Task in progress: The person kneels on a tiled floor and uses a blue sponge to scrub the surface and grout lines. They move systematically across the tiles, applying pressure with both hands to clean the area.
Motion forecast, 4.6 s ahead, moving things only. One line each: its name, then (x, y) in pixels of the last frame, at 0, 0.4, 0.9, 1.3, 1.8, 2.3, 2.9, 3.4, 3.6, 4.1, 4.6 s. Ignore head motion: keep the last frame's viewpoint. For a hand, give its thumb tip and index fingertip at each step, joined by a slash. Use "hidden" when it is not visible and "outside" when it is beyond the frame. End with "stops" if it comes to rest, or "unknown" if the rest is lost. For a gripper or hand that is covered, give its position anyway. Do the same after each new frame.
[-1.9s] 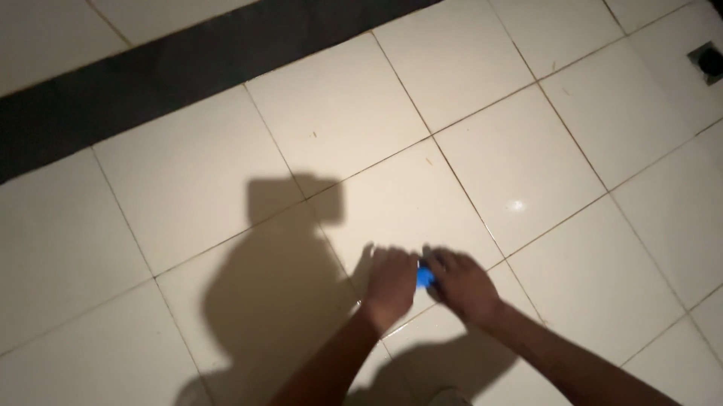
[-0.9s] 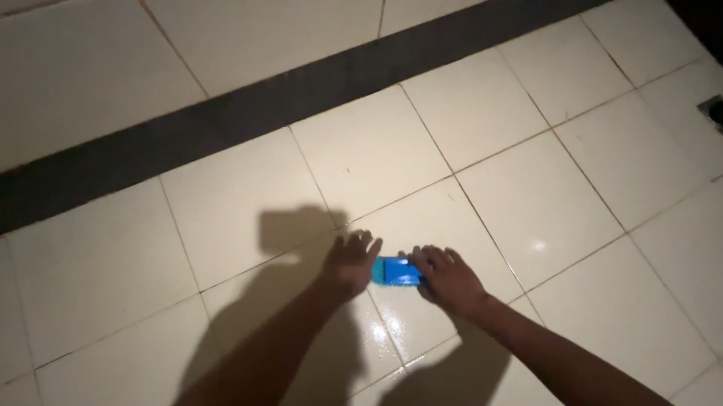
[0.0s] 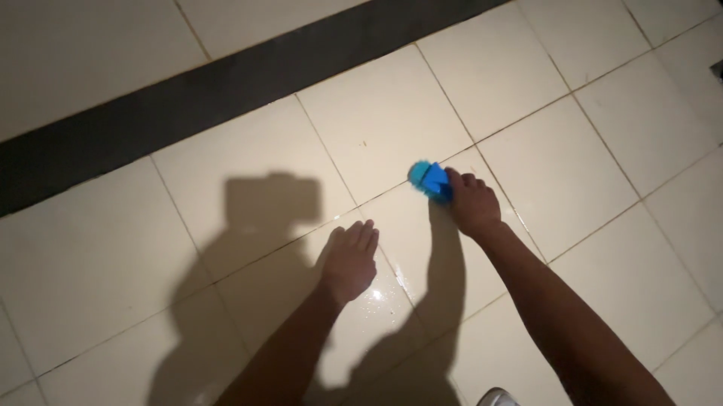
blue scrub brush: (438, 185) (418, 224) (462, 240) (486, 244) (433, 301) (471, 228) (428, 250) (434, 263) (436, 263) (453, 246) (432, 289)
left hand: (373, 262)/(373, 231) (369, 259)/(372, 230) (390, 275)/(396, 241) (384, 268)/(389, 236) (383, 264)/(389, 236) (382, 265)/(388, 242) (372, 264)/(377, 247) (371, 270)/(383, 249) (376, 270)/(387, 248) stops
right hand: (447, 201)/(447, 171) (434, 235)/(421, 203) (470, 260)/(465, 222) (492, 267)/(487, 231) (450, 316)/(421, 292) (481, 255)/(473, 217) (441, 270)/(425, 238) (447, 282)/(430, 255) (449, 279)/(438, 250) (460, 266)/(453, 235) (445, 301)/(427, 275)

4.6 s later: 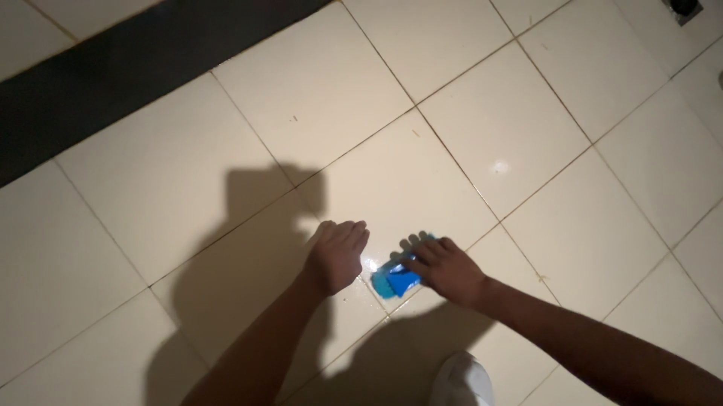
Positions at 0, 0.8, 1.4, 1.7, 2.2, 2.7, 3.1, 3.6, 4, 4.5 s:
blue scrub brush: (409, 270) (402, 232) (392, 218) (398, 276) (420, 254) (465, 224) (419, 280) (413, 288) (413, 246) (409, 242)
left hand: (355, 254)/(364, 235) (344, 254)/(344, 222) (341, 251)/(344, 221) (336, 248)/(342, 224) (362, 264)/(371, 240) (361, 268)/(373, 244) (365, 262)/(375, 242) (354, 257)/(361, 238) (347, 262)/(354, 241) (344, 262)/(350, 236)
right hand: (423, 281)/(403, 256) (417, 248)/(401, 217) (402, 232)/(388, 198) (415, 288)/(396, 266) (432, 268)/(420, 238) (470, 242)/(464, 212) (434, 290)/(415, 266) (431, 296)/(409, 271) (425, 265)/(410, 241) (419, 257)/(404, 234)

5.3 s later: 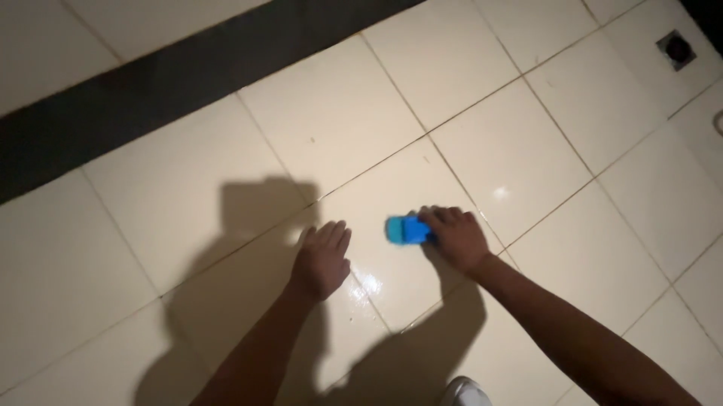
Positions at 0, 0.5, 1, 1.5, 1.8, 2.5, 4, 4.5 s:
blue scrub brush: (423, 229) (422, 213) (393, 221) (379, 253) (417, 188) (380, 226) (432, 231) (403, 246)
left hand: (345, 264)/(346, 232) (347, 268)/(349, 233) (327, 267)/(329, 237) (329, 267)/(330, 239) (332, 267)/(331, 240) (330, 258)/(331, 237) (338, 263)/(344, 251) (354, 255)/(357, 243)
right hand: (430, 247)/(420, 219) (430, 228)/(423, 200) (401, 238)/(385, 212) (394, 266)/(376, 244) (423, 201)/(421, 172) (390, 239)/(375, 214) (440, 244)/(434, 217) (413, 261)/(399, 237)

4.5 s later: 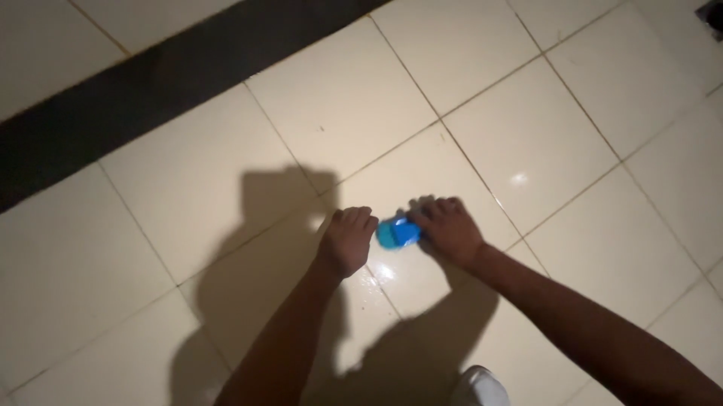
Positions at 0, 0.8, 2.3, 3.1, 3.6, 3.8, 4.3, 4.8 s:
blue scrub brush: (413, 228) (394, 225) (407, 232) (379, 199) (361, 180) (353, 152) (370, 197) (358, 204)
left hand: (364, 237)/(367, 225) (359, 208)/(363, 187) (344, 205)/(355, 185) (348, 180)/(349, 159) (349, 193)/(345, 157) (348, 171)/(342, 127) (356, 200)/(358, 187) (339, 205)/(340, 203)
right hand: (423, 243)/(409, 218) (407, 238)/(399, 209) (418, 247)/(407, 220) (393, 213)/(370, 186) (381, 195)/(367, 167) (370, 162)/(361, 135) (383, 208)/(363, 182) (367, 210)/(352, 186)

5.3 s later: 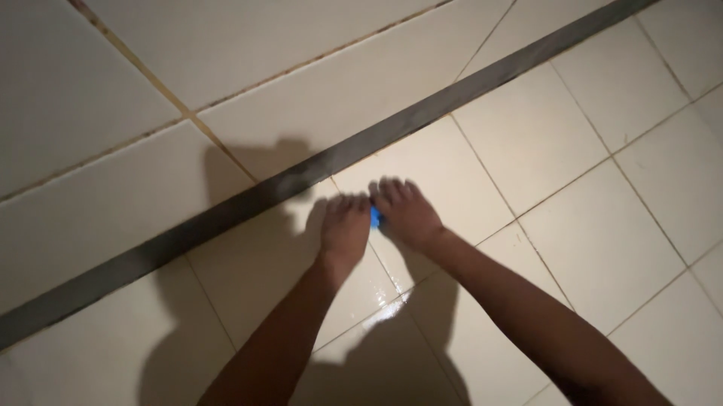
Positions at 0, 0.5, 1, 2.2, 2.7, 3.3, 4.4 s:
blue scrub brush: (375, 214) (377, 204) (397, 233) (439, 249) (489, 269) (508, 283) (485, 267)
left hand: (361, 214)/(362, 205) (359, 205)/(359, 205) (379, 237)/(382, 227) (418, 270)/(422, 235) (458, 282)/(462, 240) (450, 287)/(465, 252) (425, 268)/(436, 233)
right hand: (383, 218)/(374, 186) (386, 211)/(375, 177) (406, 244)/(401, 216) (453, 265)/(450, 241) (505, 288)/(502, 259) (531, 304)/(526, 270) (505, 286)/(501, 257)

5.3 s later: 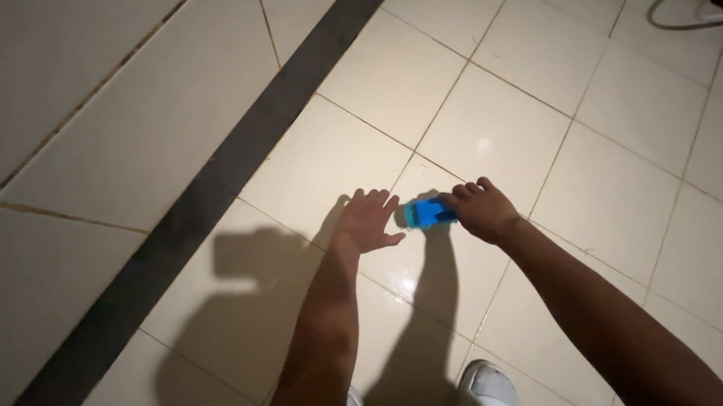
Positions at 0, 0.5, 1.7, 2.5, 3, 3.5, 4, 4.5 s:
blue scrub brush: (438, 211) (388, 262) (412, 201) (386, 242) (343, 196) (295, 190) (376, 254) (401, 298)
left hand: (400, 237)/(392, 199) (342, 232)/(335, 214) (333, 239)/(330, 212) (319, 233)/(318, 222) (308, 261)/(308, 243) (314, 299)/(304, 267) (300, 280)/(294, 262) (325, 264)/(325, 251)
right hand: (462, 215)/(444, 195) (404, 276)/(375, 254) (422, 219)/(410, 186) (398, 258)/(374, 234) (368, 204)/(335, 188) (319, 192)/(291, 173) (389, 266)/(369, 243) (412, 310)/(391, 287)

